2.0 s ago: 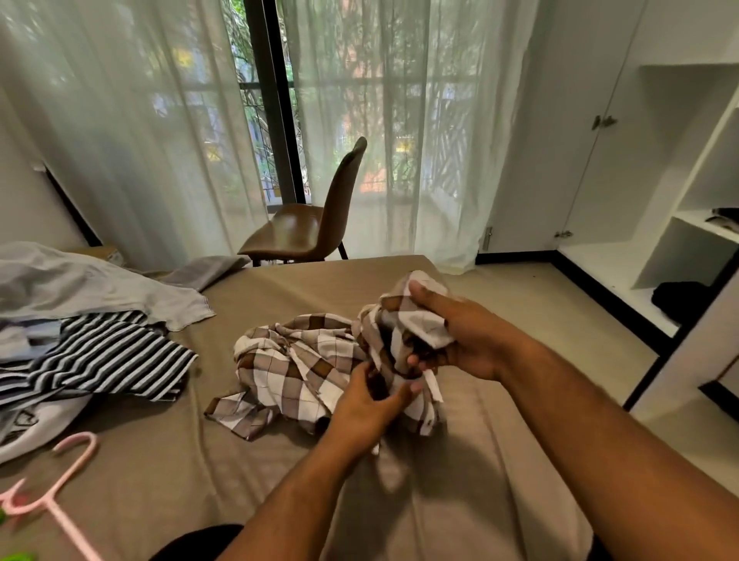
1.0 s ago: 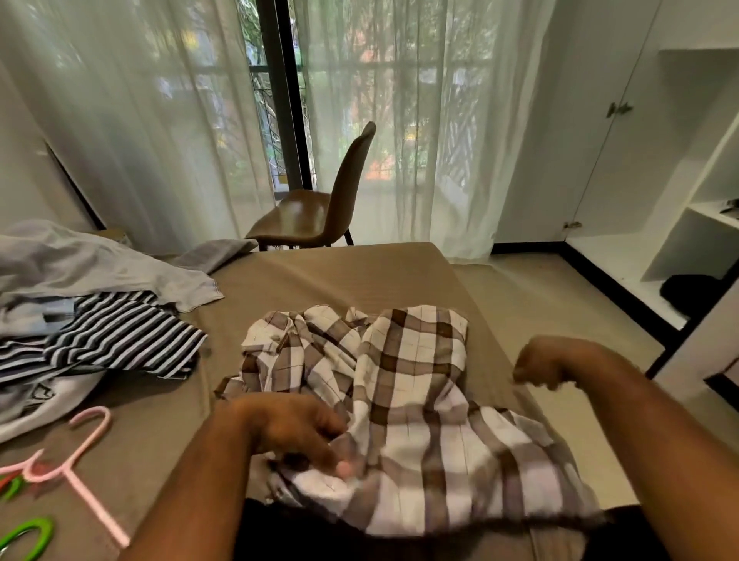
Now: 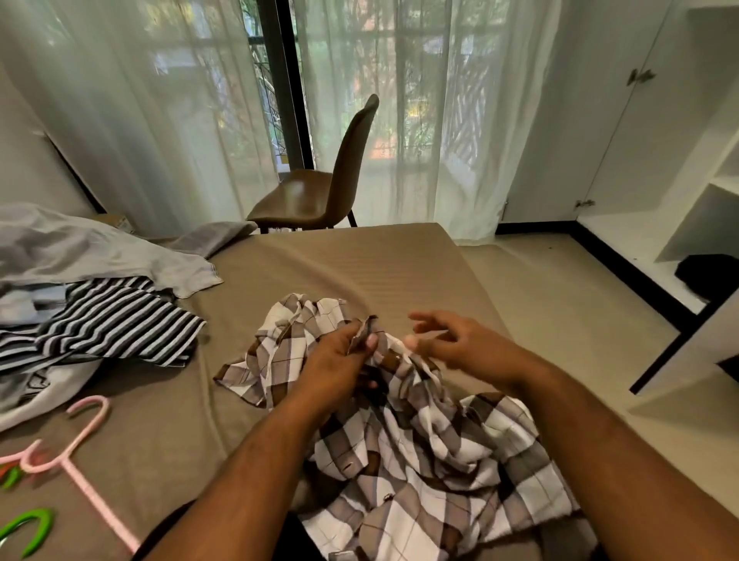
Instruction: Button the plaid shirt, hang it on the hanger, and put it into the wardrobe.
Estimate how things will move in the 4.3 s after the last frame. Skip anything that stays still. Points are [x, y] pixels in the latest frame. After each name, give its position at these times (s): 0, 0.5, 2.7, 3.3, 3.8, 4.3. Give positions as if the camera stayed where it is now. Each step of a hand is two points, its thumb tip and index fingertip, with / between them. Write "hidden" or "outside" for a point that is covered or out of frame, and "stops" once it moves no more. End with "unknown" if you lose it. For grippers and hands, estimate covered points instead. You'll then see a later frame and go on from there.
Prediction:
brown and white plaid shirt: [398, 428] [403, 410] [380, 366] [418, 362] [443, 362] [482, 208]
left hand: [373, 333]/[385, 339] [313, 360]/[288, 328] [217, 391]/[236, 384] [363, 416]/[316, 402] [381, 304]/[397, 303] [400, 345]/[352, 259]
right hand: [408, 344]/[406, 322] [485, 290]/[479, 280] [492, 461]/[443, 368] [442, 393]/[463, 338] [373, 403]/[366, 282] outside

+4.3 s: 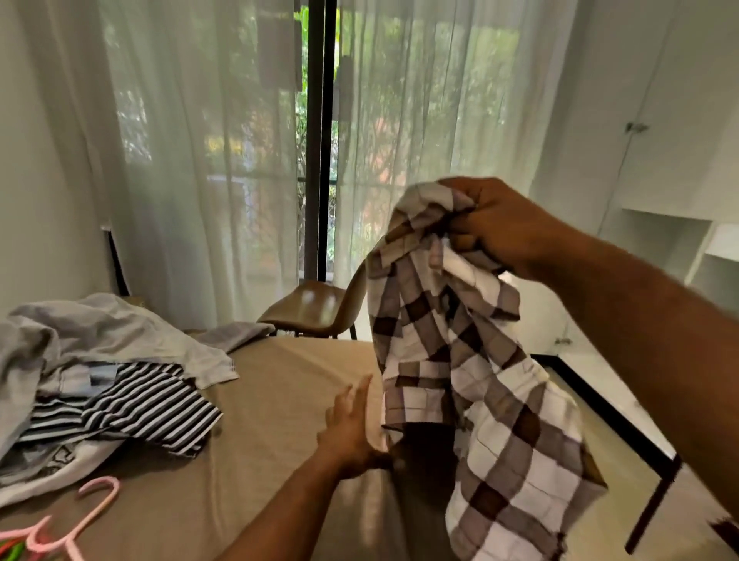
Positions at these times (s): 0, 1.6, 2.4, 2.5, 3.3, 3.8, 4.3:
brown and white plaid shirt: [468, 359] hidden [371, 489] [367, 495] [385, 488] [379, 474] [371, 492]

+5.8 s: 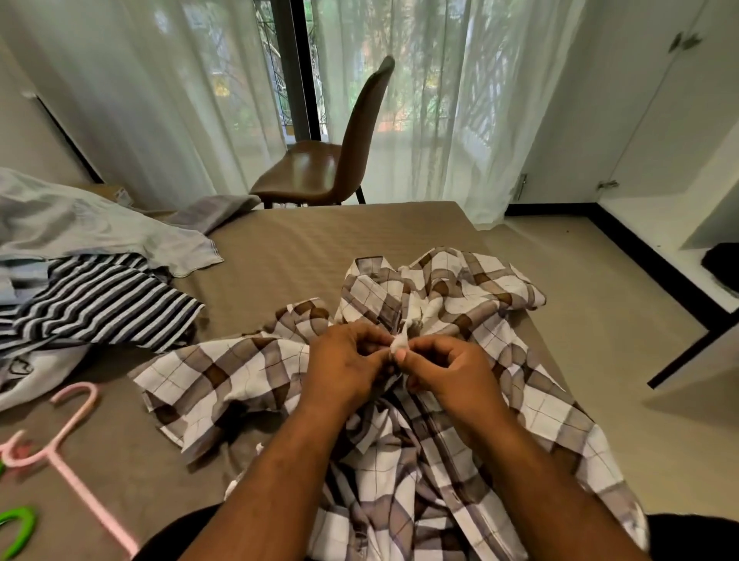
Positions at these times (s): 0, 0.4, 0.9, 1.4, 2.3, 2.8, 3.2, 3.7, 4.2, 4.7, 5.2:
brown and white plaid shirt: [402, 405] [402, 409] [404, 414] [403, 414] [408, 416] [407, 419] [409, 417] [412, 417] [398, 416] [404, 421] [404, 423]
left hand: [397, 350]/[397, 341] [388, 358]/[391, 351] [393, 362]/[394, 355] [406, 355]/[409, 350] [409, 346]/[415, 315] [421, 355]/[428, 324] [422, 346]/[419, 316] [414, 326]/[405, 307] [367, 301]/[357, 294] [364, 373]/[364, 364] [381, 385]/[382, 384]
right hand: [400, 349]/[397, 348] [405, 355]/[406, 352] [416, 364]/[405, 358] [408, 361]/[412, 353] [414, 363]/[411, 342] [422, 366]/[423, 358] [426, 350]/[425, 343] [427, 335]/[430, 327] [408, 387]/[410, 379] [423, 357]/[419, 354] [419, 366]/[418, 368]

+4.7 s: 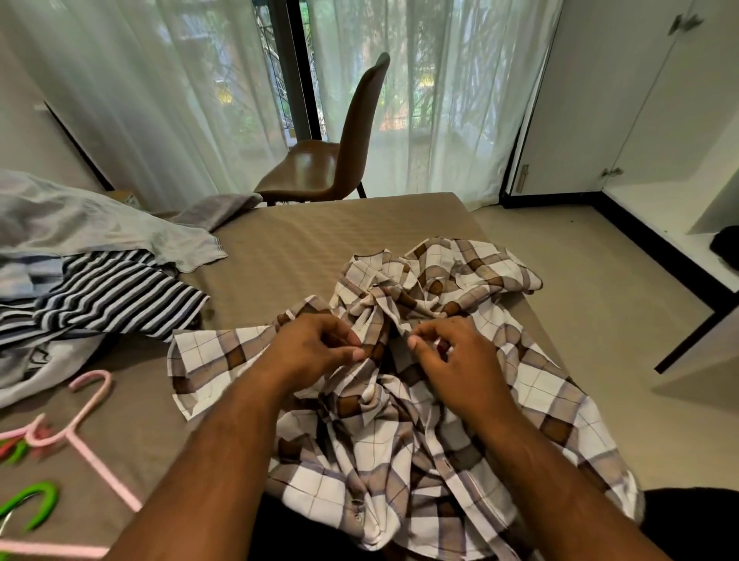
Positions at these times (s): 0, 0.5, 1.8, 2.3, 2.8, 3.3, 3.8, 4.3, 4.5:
left hand: [359, 352]/[359, 344] [376, 364]/[377, 363] [392, 348]/[393, 347] [394, 339]/[399, 340] [402, 335]/[402, 333] [404, 344]/[406, 331] [396, 319]/[387, 305] [353, 368]/[364, 362] [358, 387]/[374, 369]
right hand: [415, 335]/[412, 333] [412, 344]/[411, 345] [405, 349]/[401, 344] [409, 348]/[404, 347] [407, 341]/[407, 343] [420, 336]/[418, 342] [411, 367]/[419, 346] [418, 378]/[414, 369] [421, 373]/[415, 356]

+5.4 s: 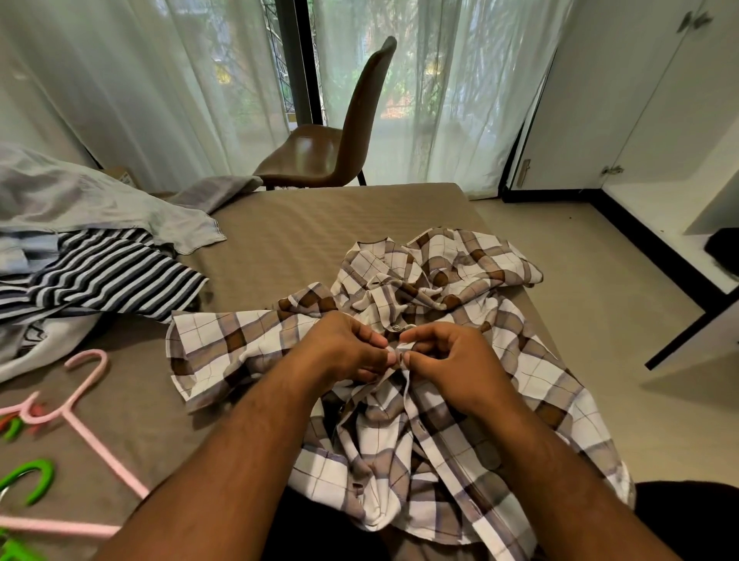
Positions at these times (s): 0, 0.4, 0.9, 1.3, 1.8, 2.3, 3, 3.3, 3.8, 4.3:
left hand: [392, 360]/[387, 349] [391, 359]/[388, 349] [394, 351]/[393, 341] [411, 343]/[406, 333] [412, 341]/[411, 327] [404, 332]/[392, 320] [406, 335]/[399, 322] [420, 325]/[404, 314] [411, 311]/[391, 309] [416, 372]/[413, 366]
right hand: [403, 355]/[401, 337] [405, 355]/[402, 342] [403, 354]/[409, 328] [410, 343]/[422, 324] [416, 336]/[421, 321] [412, 342]/[410, 317] [413, 346]/[414, 331] [429, 326]/[430, 322] [398, 369]/[425, 342] [421, 351]/[421, 337]

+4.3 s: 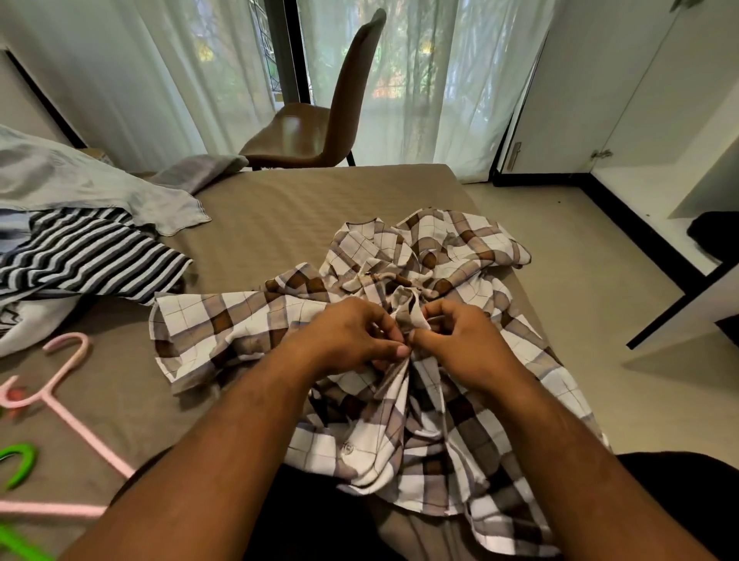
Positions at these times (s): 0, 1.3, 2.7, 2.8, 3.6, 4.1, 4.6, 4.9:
left hand: [405, 350]/[401, 344] [401, 332]/[396, 332] [398, 307]/[401, 315] [397, 303]/[401, 313] [402, 309]/[407, 313] [393, 298]/[403, 313] [411, 309]/[409, 306] [405, 304]/[408, 303]
right hand: [409, 329]/[409, 315] [410, 324]/[413, 302] [405, 324]/[405, 306] [404, 321]/[405, 303] [411, 328]/[414, 323] [404, 320]/[402, 307] [418, 310]/[414, 305] [419, 307]/[416, 303]

